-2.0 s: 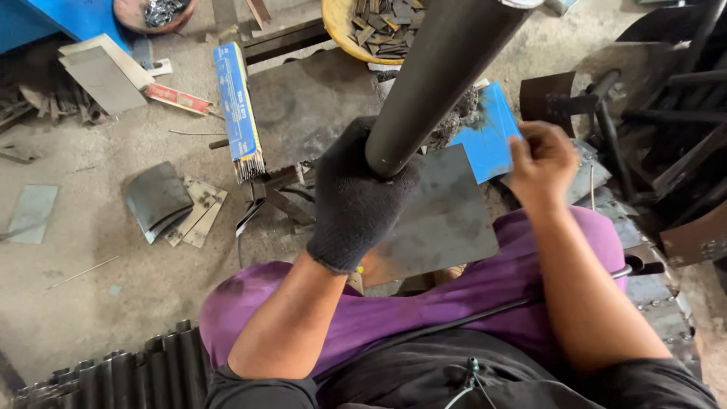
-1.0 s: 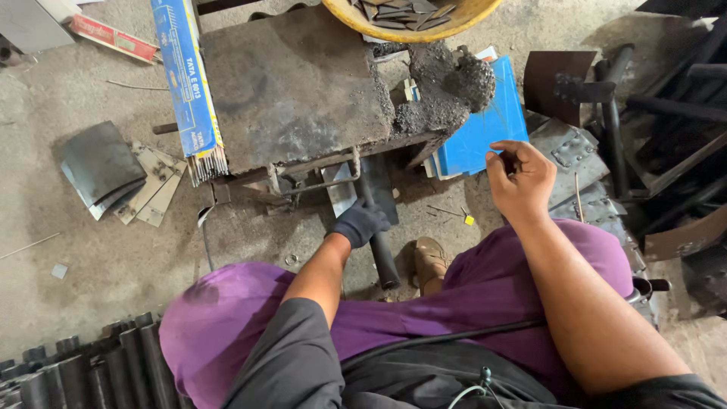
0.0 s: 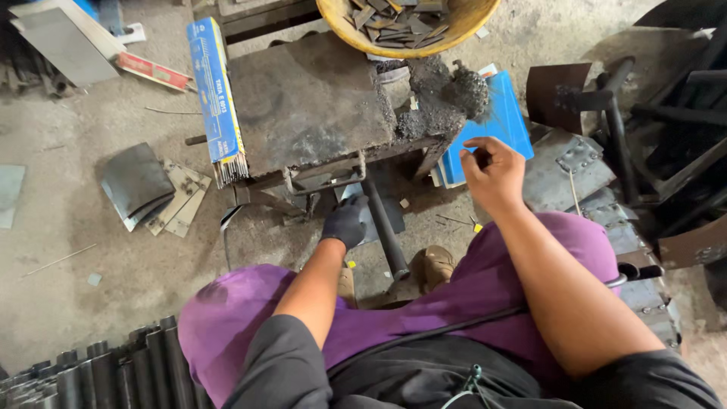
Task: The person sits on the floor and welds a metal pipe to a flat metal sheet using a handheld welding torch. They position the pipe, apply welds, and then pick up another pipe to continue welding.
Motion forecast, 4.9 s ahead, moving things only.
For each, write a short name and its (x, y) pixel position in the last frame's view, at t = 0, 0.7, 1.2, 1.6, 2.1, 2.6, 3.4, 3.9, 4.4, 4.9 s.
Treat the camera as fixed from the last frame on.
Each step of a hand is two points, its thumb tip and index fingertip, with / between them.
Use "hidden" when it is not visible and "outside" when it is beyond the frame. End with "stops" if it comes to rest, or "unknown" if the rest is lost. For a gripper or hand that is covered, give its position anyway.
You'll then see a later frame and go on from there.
metal pipe with attached sheet blade: (381, 222) (379, 221) (375, 217) (377, 219) (374, 214) (372, 206) (377, 213) (382, 218) stops
left hand: (363, 221)/(367, 196) (401, 259)/(396, 267) (402, 257)/(396, 265) (406, 256)/(400, 262) (392, 229)/(393, 237) (384, 213)/(390, 218) (405, 235)/(364, 210) (413, 273)/(429, 248) (415, 310)/(427, 267) (416, 308)/(424, 266)
right hand: (465, 151)/(466, 147) (457, 168)/(459, 160) (459, 173)/(460, 166) (453, 173)/(455, 167) (451, 173)/(454, 167) (450, 174)/(453, 165) (443, 174)/(445, 167) (444, 174)/(447, 166) (449, 168)/(452, 162) (451, 171)/(454, 163)

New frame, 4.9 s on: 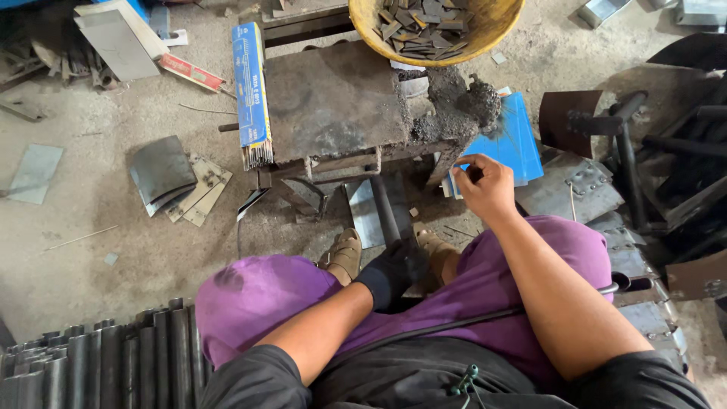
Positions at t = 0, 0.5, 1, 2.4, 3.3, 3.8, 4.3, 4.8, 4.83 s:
left hand: (414, 304)/(425, 264) (405, 303)/(427, 254) (405, 305)/(426, 253) (412, 301)/(417, 240) (412, 245)/(397, 239) (403, 249)/(394, 246) (404, 244)/(397, 246) (408, 227)/(409, 240) (408, 225)/(410, 239)
right hand: (456, 169)/(459, 163) (458, 170)/(461, 164) (457, 170)/(460, 165) (461, 173)/(464, 167) (455, 169)/(456, 163) (449, 168)/(451, 162) (453, 168)/(455, 162) (479, 180)/(482, 176) (480, 180)/(483, 175)

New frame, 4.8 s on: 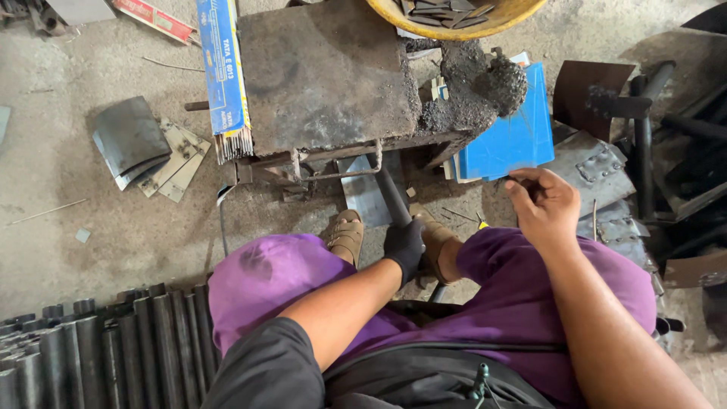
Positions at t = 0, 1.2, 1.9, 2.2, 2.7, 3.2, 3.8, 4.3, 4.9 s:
metal pipe with attached sheet blade: (391, 202) (396, 203) (398, 198) (394, 204) (396, 202) (397, 205) (419, 211) (405, 110) (352, 73)
left hand: (419, 218)/(420, 231) (421, 228)/(414, 237) (425, 223)/(395, 189) (414, 263)/(422, 257) (404, 267)/(422, 234) (419, 212)/(420, 208) (497, 141)/(455, 103) outside/(482, 33) (383, 74)/(380, 22)
right hand: (511, 182)/(514, 176) (503, 171)/(505, 164) (502, 169)/(505, 164) (501, 173)/(504, 166) (507, 173)/(509, 166) (531, 170)/(532, 165) (627, 153)/(624, 151) (622, 153)/(621, 149) (591, 149)/(588, 150)

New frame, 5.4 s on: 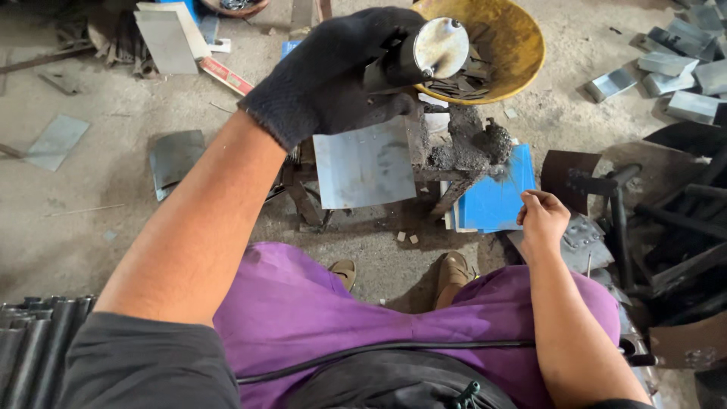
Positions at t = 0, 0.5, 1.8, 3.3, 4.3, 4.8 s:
metal pipe with attached sheet blade: (381, 102) (375, 93) (377, 140) (388, 91) stops
left hand: (408, 101)/(422, 34) (319, 199)/(321, 207) (409, 112)/(398, 80) (276, 104)/(252, 66) (274, 132)/(276, 141) (295, 141)/(289, 139)
right hand: (526, 192)/(524, 193) (520, 194)/(520, 194) (386, 193)/(397, 150) (469, 170)/(495, 157) (467, 103)/(469, 95) (465, 105)/(460, 91)

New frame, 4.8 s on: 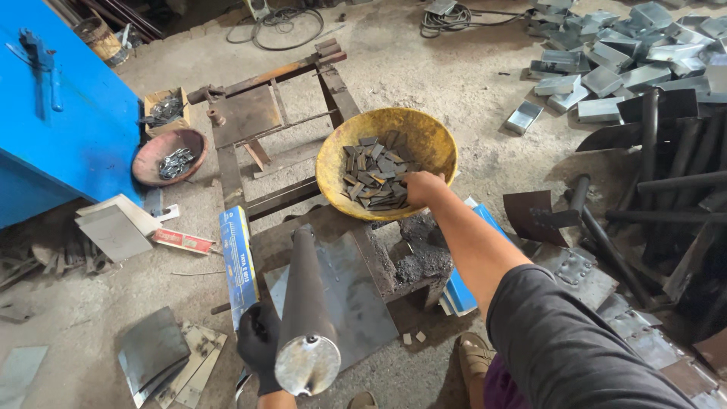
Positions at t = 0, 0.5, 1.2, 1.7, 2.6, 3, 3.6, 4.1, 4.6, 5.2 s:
small flat metal strip: hidden (406, 177) (423, 326) (397, 315) (330, 255) (326, 253) (319, 250) (322, 252) (323, 249) (325, 246)
welding electrode holder with rod: hidden hidden hidden hidden (462, 251) (444, 254) (442, 265) (435, 267) (434, 265) (429, 260)
left hand: (265, 307)/(260, 306) (299, 312)/(310, 303) (422, 331)/(425, 327) (403, 329)/(402, 321) (335, 261)/(329, 263) (325, 254)/(319, 250) (324, 253)/(317, 244) (324, 257)/(317, 249) (326, 256)/(317, 249) (329, 249)/(319, 246)
right hand: (414, 197)/(404, 185) (416, 197)/(400, 181) (541, 302)/(540, 265) (628, 373)/(621, 376) (440, 253)/(453, 246) (426, 256)/(436, 248) (428, 264)/(432, 259) (420, 266)/(426, 259) (418, 262)/(425, 254) (411, 265)/(422, 258)

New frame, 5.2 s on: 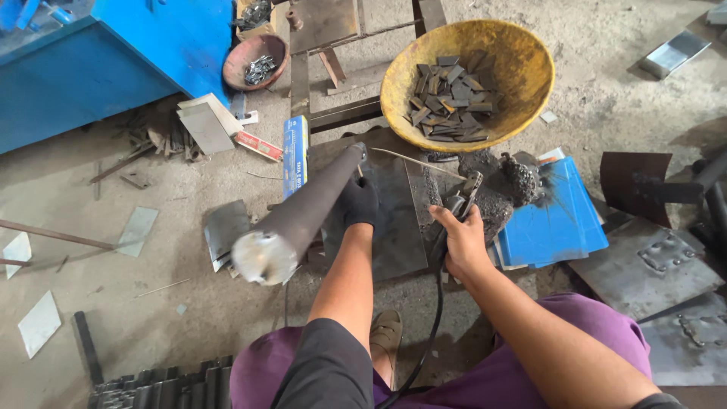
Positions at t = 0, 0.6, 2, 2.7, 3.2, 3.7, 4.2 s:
welding electrode holder with rod: (457, 207) (456, 211) (440, 230) (433, 231) (435, 231) (454, 226) (468, 219)
left hand: (363, 176)/(354, 170) (363, 177)/(352, 172) (368, 177)/(359, 175) (363, 178)/(359, 174) (368, 182)/(363, 178) (367, 182)/(360, 178) (364, 188)/(343, 190)
right hand: (435, 209)/(450, 203) (437, 205)/(450, 202) (430, 211)/(438, 219) (426, 210)/(426, 218) (429, 210)/(430, 221) (444, 207)/(449, 214) (463, 199)/(469, 205)

